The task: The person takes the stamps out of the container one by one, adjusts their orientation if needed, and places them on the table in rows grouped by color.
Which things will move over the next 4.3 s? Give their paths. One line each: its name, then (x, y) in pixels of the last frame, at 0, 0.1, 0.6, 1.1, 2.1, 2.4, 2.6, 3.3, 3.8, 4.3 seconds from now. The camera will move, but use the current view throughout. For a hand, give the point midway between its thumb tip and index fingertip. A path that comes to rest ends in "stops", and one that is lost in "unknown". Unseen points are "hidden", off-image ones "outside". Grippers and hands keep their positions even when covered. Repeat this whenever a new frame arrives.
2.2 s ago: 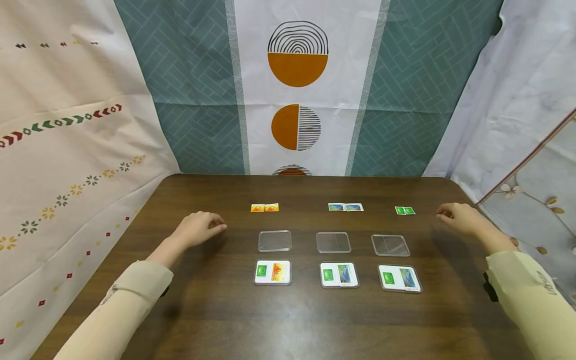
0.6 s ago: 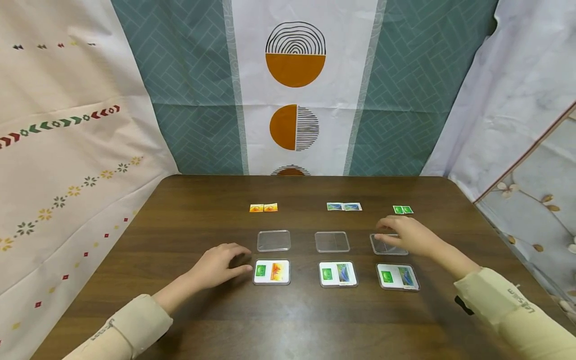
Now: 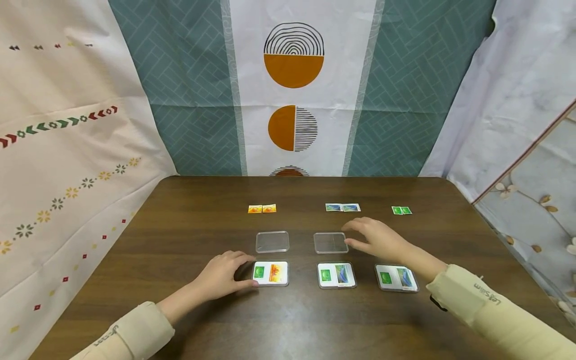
right hand: (342, 237) (338, 237) (314, 248) (295, 262) (267, 273) (266, 277) (262, 280) (257, 273) stops

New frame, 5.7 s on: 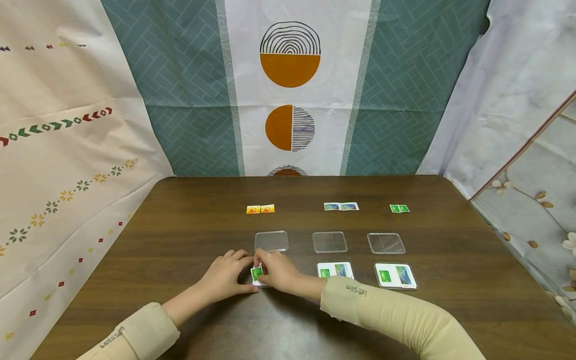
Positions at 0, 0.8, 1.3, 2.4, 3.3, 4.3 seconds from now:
small green stamp: (256, 273) (258, 271) (264, 269) (291, 262) (313, 250) (345, 221)
right hand: (256, 273) (256, 273) (262, 269) (288, 263) (312, 251) (343, 220)

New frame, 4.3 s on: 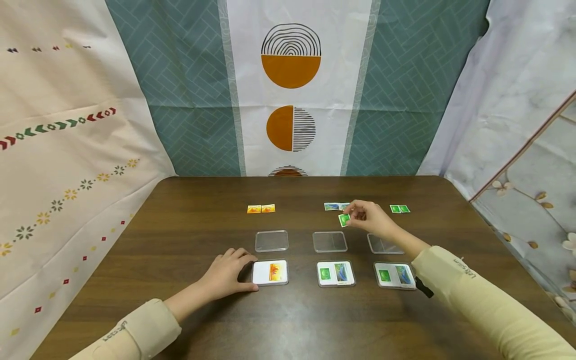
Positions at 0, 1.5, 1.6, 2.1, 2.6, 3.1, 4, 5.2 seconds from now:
small green stamp: (345, 220) (384, 202) (385, 204) stops
right hand: (343, 220) (384, 201) (384, 202) (384, 203) (385, 204) (386, 207) (390, 206) (366, 211)

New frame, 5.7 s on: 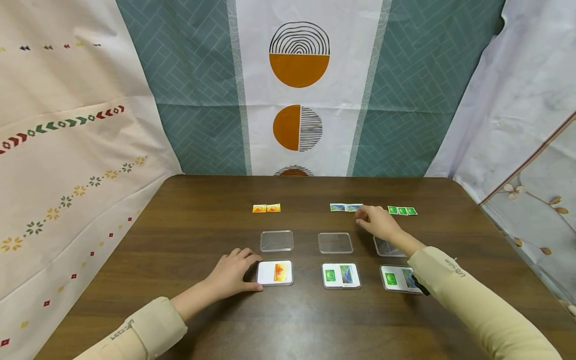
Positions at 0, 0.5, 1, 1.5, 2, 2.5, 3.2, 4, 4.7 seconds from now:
right hand: (355, 220) (338, 228) (321, 237) (304, 253) (293, 260) (283, 269) stops

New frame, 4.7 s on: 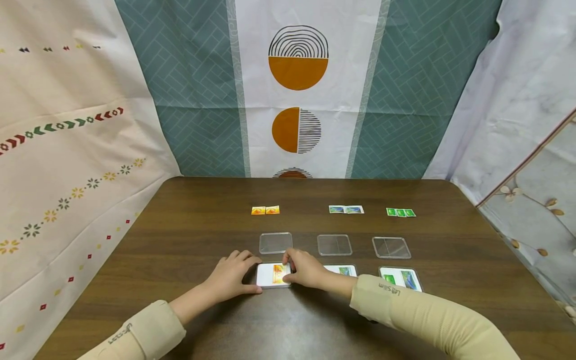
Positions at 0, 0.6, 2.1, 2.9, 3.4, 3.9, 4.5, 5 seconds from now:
orange-yellow stamp: (279, 274) (278, 274) (281, 272) (294, 259) (301, 249) (303, 236) (297, 216) (287, 206)
right hand: (281, 274) (282, 274) (283, 267) (291, 253) (295, 245) (297, 233) (291, 212) (281, 202)

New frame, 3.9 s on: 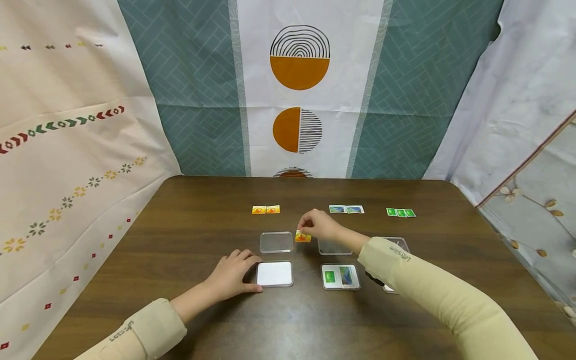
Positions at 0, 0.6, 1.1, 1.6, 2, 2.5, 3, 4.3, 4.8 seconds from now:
orange-yellow stamp: (303, 236) (298, 216) (288, 205) stops
right hand: (297, 233) (292, 212) (282, 201) (283, 205) (282, 205) (283, 203) (281, 203) (290, 202) (292, 201)

